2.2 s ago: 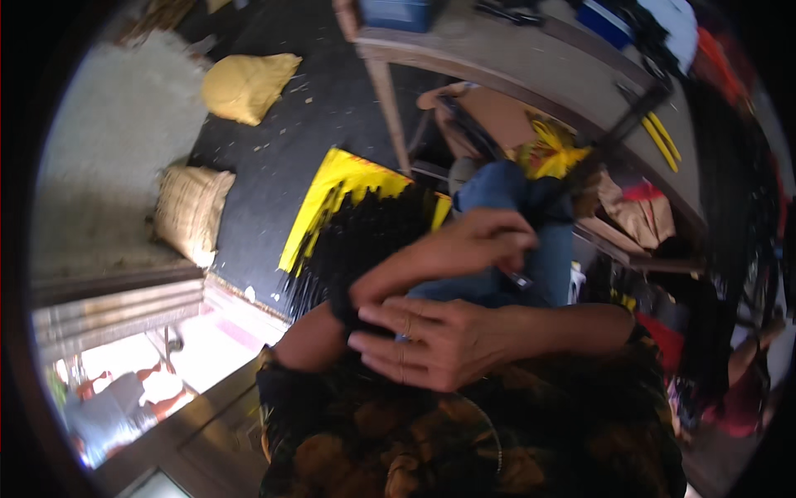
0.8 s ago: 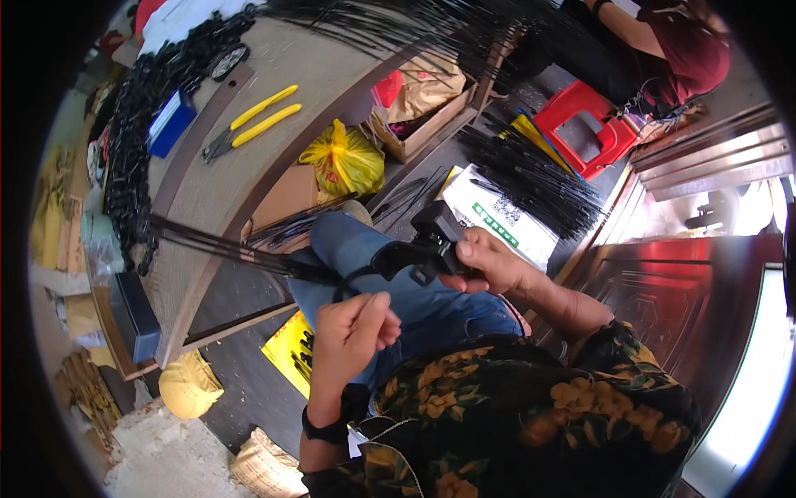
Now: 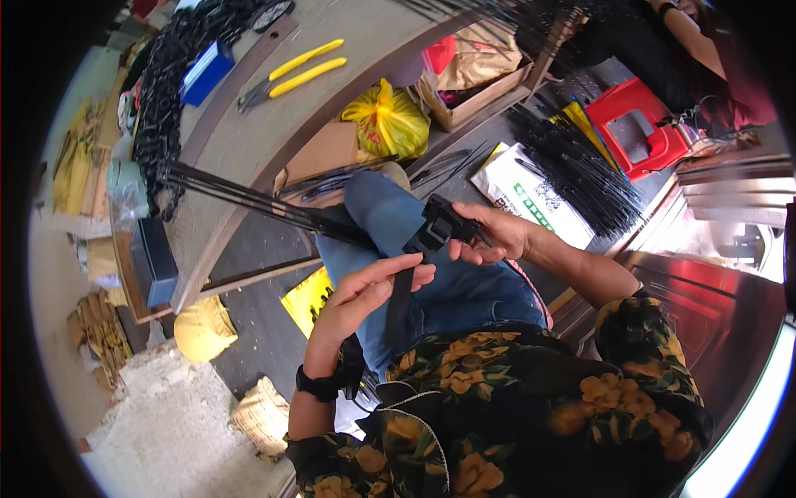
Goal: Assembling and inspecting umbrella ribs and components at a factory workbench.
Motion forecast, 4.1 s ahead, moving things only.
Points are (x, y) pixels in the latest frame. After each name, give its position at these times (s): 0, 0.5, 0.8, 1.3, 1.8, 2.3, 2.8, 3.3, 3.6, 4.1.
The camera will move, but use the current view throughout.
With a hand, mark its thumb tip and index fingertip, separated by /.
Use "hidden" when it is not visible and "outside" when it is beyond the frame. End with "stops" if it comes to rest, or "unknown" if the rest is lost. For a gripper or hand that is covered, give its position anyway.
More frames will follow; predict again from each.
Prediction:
black camera with wrist strap: (438, 229) (405, 253) (410, 250) (419, 245) (424, 245) (425, 242) (426, 242) (431, 235) stops
left hand: (393, 288)/(411, 251) (390, 280)/(406, 284) (394, 284)/(394, 287) (416, 263)/(416, 270) (418, 258)/(416, 275) (423, 257)/(426, 270) (419, 255)/(429, 267) (426, 243)/(430, 256) (426, 244)/(425, 253) (422, 247)/(428, 259)
right hand: (454, 199)/(454, 255) (424, 258)/(422, 235) (422, 260)/(420, 240) (436, 243)/(433, 237) (441, 245)/(439, 238) (439, 250)/(436, 241) (439, 253)/(436, 242) (443, 242)/(439, 232) stops

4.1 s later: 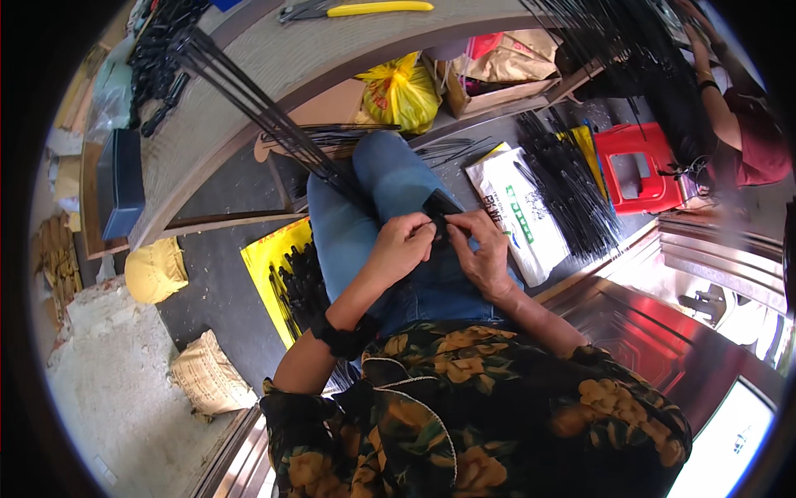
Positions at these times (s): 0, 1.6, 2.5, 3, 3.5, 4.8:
black camera with wrist strap: (440, 214) (438, 209) (437, 215) (438, 213) (434, 205) (489, 249)
left hand: (433, 227)/(433, 241) (432, 225)/(430, 230) (448, 237)/(440, 219) (442, 231)/(429, 213) (438, 224)/(443, 217) (459, 247)/(465, 225)
right hand: (452, 228)/(452, 218) (451, 223)/(453, 220) (454, 229)/(452, 227) (458, 218)/(452, 217) (445, 220)/(448, 213) (522, 295)/(525, 245)

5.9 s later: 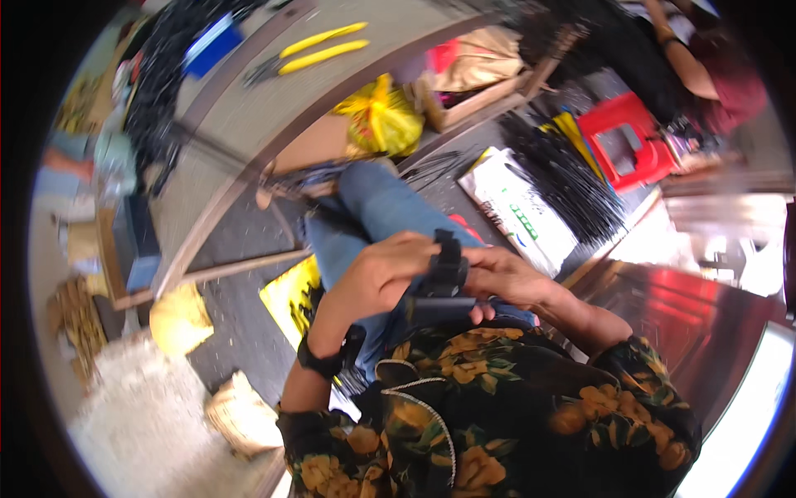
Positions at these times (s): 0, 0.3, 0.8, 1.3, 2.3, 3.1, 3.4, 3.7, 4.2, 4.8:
black camera with wrist strap: (444, 284) (442, 252) (432, 255) (412, 240) (398, 272) (400, 279) (416, 272) (424, 237) (417, 243) (398, 252)
left hand: (413, 276)/(436, 263) (437, 252)/(442, 240) (412, 265)/(412, 254) (406, 258)/(398, 249) (392, 263)/(388, 257) (406, 253)/(403, 257) (400, 246)/(401, 245) (423, 249)/(407, 240) (417, 251)/(409, 223) (405, 265)/(390, 235)
right hand: (458, 275)/(439, 272) (459, 249)/(450, 242) (465, 254)/(455, 233) (429, 275)/(414, 259) (416, 291)/(406, 290) (419, 313)/(385, 301) (424, 261)/(400, 251) (431, 238)/(412, 225) (419, 251)/(404, 228) (401, 263)/(378, 222)

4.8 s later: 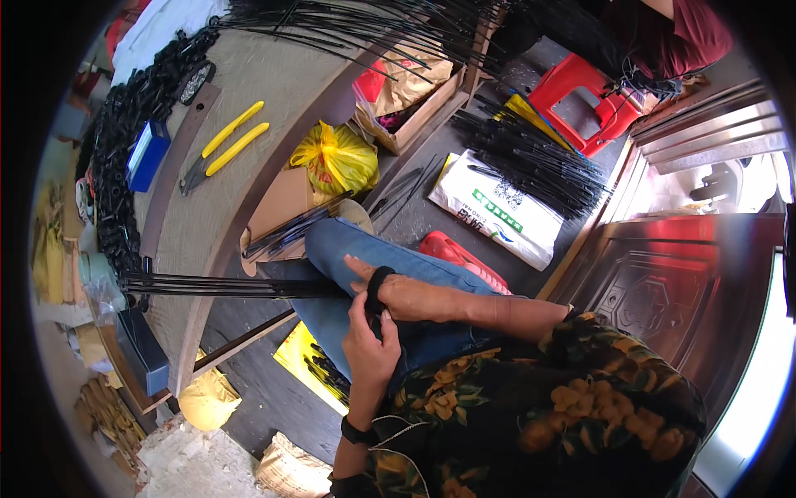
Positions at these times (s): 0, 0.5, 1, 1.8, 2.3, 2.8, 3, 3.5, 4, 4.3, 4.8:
black camera with wrist strap: (376, 303) (372, 296) (375, 290) (375, 332) (378, 336) (374, 347) (383, 345) (400, 322) (421, 295) (434, 276) (435, 266)
left hand: (385, 314)/(362, 291) (391, 309)/(364, 290) (383, 305)/(355, 275) (372, 308)/(377, 303) (377, 313)/(379, 305) (394, 302)/(392, 297) (387, 309)/(390, 302) (395, 288)/(399, 285) (431, 278)/(434, 266) (427, 283)/(429, 274) (437, 273)/(434, 262)
right hand: (383, 309)/(350, 278) (382, 307)/(341, 283) (371, 307)/(340, 283) (381, 348)/(370, 340) (377, 349)/(349, 339) (371, 349)/(344, 345) (368, 353)/(342, 349) (351, 336)/(330, 320) (391, 327)/(376, 287) (352, 313)/(340, 273) (353, 265)/(323, 247)

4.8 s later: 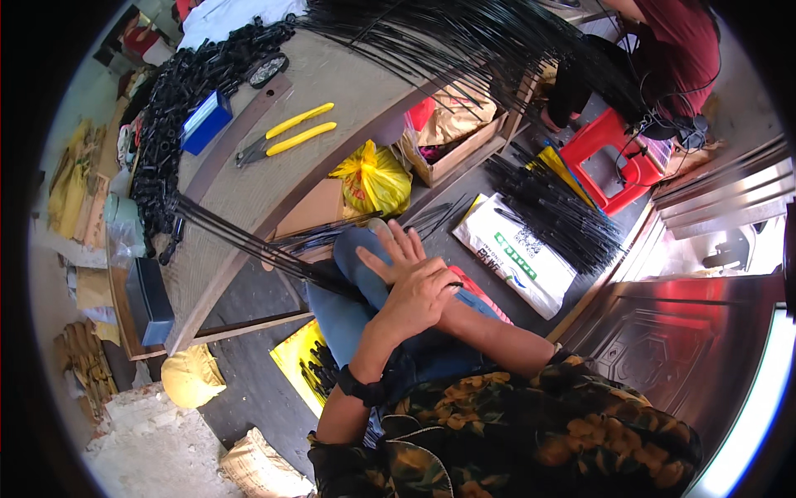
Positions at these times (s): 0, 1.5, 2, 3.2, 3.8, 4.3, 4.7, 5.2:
black camera with wrist strap: (453, 285) (443, 248) (435, 248) (400, 265) (411, 323) (420, 329) (425, 342) (422, 343)
left hand: (453, 291)/(453, 281) (431, 256)/(433, 241) (426, 255)/(429, 242) (393, 243)/(390, 234) (410, 276)/(404, 272) (417, 288)/(413, 285) (420, 327)/(422, 297) (410, 362)/(427, 327)
right hand: (375, 274)/(352, 251) (385, 236)/(375, 207) (374, 236)/(369, 201) (366, 285)/(353, 251) (374, 363)/(371, 353) (384, 342)/(371, 334) (392, 372)/(382, 359) (413, 366)/(388, 365)

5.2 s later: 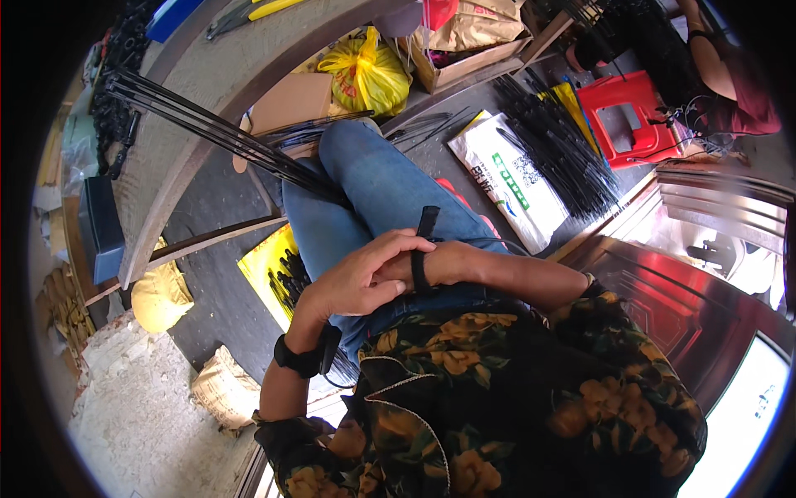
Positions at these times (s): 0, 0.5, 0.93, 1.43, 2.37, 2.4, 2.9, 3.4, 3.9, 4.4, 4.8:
black camera with wrist strap: (419, 268) (420, 266) (428, 268) (430, 275) (409, 218) (409, 218) (420, 218) (432, 188) (439, 190) (450, 189) (452, 191)
left hand: (402, 289)/(428, 249) (414, 281)/(424, 239) (425, 250)/(420, 239) (428, 256)/(432, 216) (406, 209)/(408, 198) (401, 204)/(400, 193) (411, 223)/(411, 201) (432, 210)/(416, 180) (443, 205)/(431, 177) (449, 213)/(444, 180) (446, 214)/(438, 181)
right hand: (400, 290)/(370, 286) (403, 287)/(378, 282) (406, 292)/(399, 288) (379, 303)/(368, 292) (336, 203)/(330, 168) (341, 209)/(331, 175) (364, 225)/(363, 208) (398, 137)/(393, 132) (407, 139)/(417, 112) (411, 81)/(408, 76) (374, 96)/(369, 93)

